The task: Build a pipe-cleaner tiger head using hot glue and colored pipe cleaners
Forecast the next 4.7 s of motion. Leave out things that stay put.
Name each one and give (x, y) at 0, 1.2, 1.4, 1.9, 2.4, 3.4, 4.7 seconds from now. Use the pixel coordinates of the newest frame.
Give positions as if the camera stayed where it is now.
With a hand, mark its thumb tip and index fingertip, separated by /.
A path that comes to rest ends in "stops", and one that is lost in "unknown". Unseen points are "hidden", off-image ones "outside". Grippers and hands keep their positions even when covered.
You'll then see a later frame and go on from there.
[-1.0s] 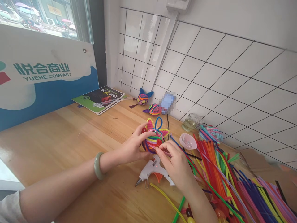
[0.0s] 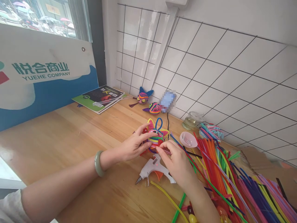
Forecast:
left hand: (151, 144)/(159, 136) (150, 146)/(160, 137) (151, 147)/(160, 137) (150, 148)/(159, 137) (150, 148)/(159, 136) (149, 148)/(159, 135) (152, 137)/(147, 125)

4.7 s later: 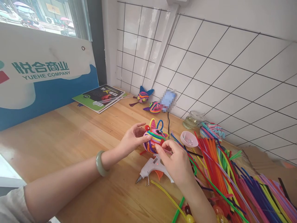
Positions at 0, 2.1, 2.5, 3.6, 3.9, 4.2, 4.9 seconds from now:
multicolored pipe-cleaner tiger head: (155, 138) (129, 112) (135, 117) (137, 121) (138, 122) (138, 123) (141, 125)
long pink pipe cleaner: (167, 151) (226, 175) (200, 169) (174, 162) stops
left hand: (152, 136)/(147, 124) (122, 106)/(129, 105) (128, 112)/(134, 111) (132, 115)/(138, 116) (133, 116)/(139, 117) (133, 116)/(140, 117) (137, 118)/(144, 119)
right hand: (158, 145)/(162, 153) (229, 138)/(226, 136) unknown

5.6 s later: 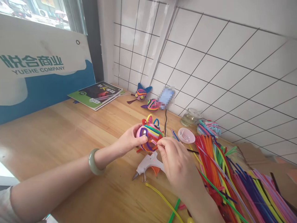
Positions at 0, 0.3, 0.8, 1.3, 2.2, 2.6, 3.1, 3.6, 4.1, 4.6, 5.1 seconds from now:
multicolored pipe-cleaner tiger head: (149, 135) (150, 137) (148, 136) (148, 136) (148, 136) (148, 136) (147, 136) (144, 131) (146, 133) (149, 138) (147, 135)
short pink pipe cleaner piece: (155, 142) (154, 142) (154, 139) (153, 138) (153, 138) (151, 140) (153, 138) (153, 139) (152, 139) (152, 140) (171, 132)
left hand: (149, 137)/(152, 129) (152, 144)/(152, 130) (151, 135)/(152, 131) (151, 133)/(152, 132) (149, 133)/(153, 130) (151, 135)/(152, 132) (150, 133)/(151, 131) (143, 125)/(146, 128) (144, 129)/(149, 129) (151, 138)/(151, 134) (147, 129)/(152, 130)
right hand: (160, 148)/(157, 148) (162, 150)/(156, 148) (161, 147)/(158, 143) (159, 149)/(151, 140) (160, 145)/(156, 141) (155, 145)/(152, 144) (163, 141)/(160, 145) (142, 202)/(135, 201) (150, 169)/(142, 169) (156, 144)/(154, 145) (174, 135)/(172, 138)

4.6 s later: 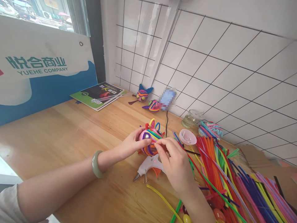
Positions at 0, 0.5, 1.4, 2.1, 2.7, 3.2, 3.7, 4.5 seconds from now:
multicolored pipe-cleaner tiger head: (150, 139) (148, 136) (129, 113) (131, 114) (141, 120) (142, 122) stops
white hot glue gun: (151, 164) (151, 164) (151, 164) (153, 165) (177, 131) (170, 135) stops
short pink pipe cleaner piece: (154, 141) (173, 133) (188, 146) hidden hidden hidden hidden hidden
left hand: (153, 139)/(153, 135) (149, 130)/(153, 131) (125, 107)/(131, 106) (125, 106)/(134, 106) (145, 129)/(142, 115) (147, 130)/(143, 119) stops
right hand: (158, 146)/(155, 146) (175, 136)/(173, 139) (188, 148)/(189, 154) (155, 169)/(161, 173) (179, 138)/(171, 142) (170, 142)/(168, 137) (169, 143)/(169, 136) (169, 143)/(169, 135)

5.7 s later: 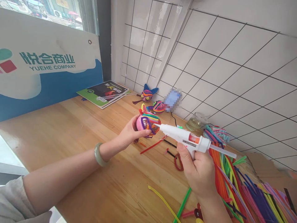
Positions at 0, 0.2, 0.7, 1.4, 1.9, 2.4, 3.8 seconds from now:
multicolored pipe-cleaner tiger head: (148, 123) (148, 123) (149, 124) (149, 124) (149, 124) (148, 125) (141, 115)
white hot glue gun: (183, 136) (182, 137) (183, 136) (183, 137) (183, 137) (190, 136) (158, 166)
left hand: (152, 131)/(149, 118) (152, 131)/(149, 118) (152, 130)/(150, 119) (152, 130)/(150, 119) (152, 132)/(150, 119) (151, 132)/(150, 119) (144, 119)/(143, 112)
right hand: (178, 145)/(178, 138) (178, 145)/(176, 136) (179, 145)/(178, 140) (179, 145)/(178, 142) (179, 146)/(178, 140) (186, 143)/(181, 152) (158, 164)/(162, 176)

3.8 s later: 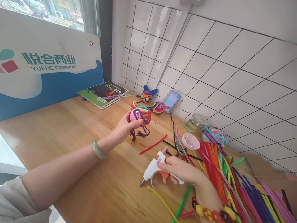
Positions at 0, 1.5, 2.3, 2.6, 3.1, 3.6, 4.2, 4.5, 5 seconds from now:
multicolored pipe-cleaner tiger head: (140, 116) (156, 136) (155, 136) (154, 137) stops
left hand: (144, 120)/(143, 112) (158, 149)/(157, 127) (158, 142)/(155, 128) (158, 143)/(154, 130) (157, 141)/(152, 130) (156, 141)/(154, 129) (156, 141)/(155, 131) stops
right hand: (157, 164)/(161, 176) (170, 145)/(166, 146) (168, 149)/(162, 146) (165, 151)/(160, 149) (168, 144)/(165, 145) (163, 143)/(162, 145) (162, 144)/(163, 145) (162, 144)/(162, 146) (166, 142)/(164, 144)

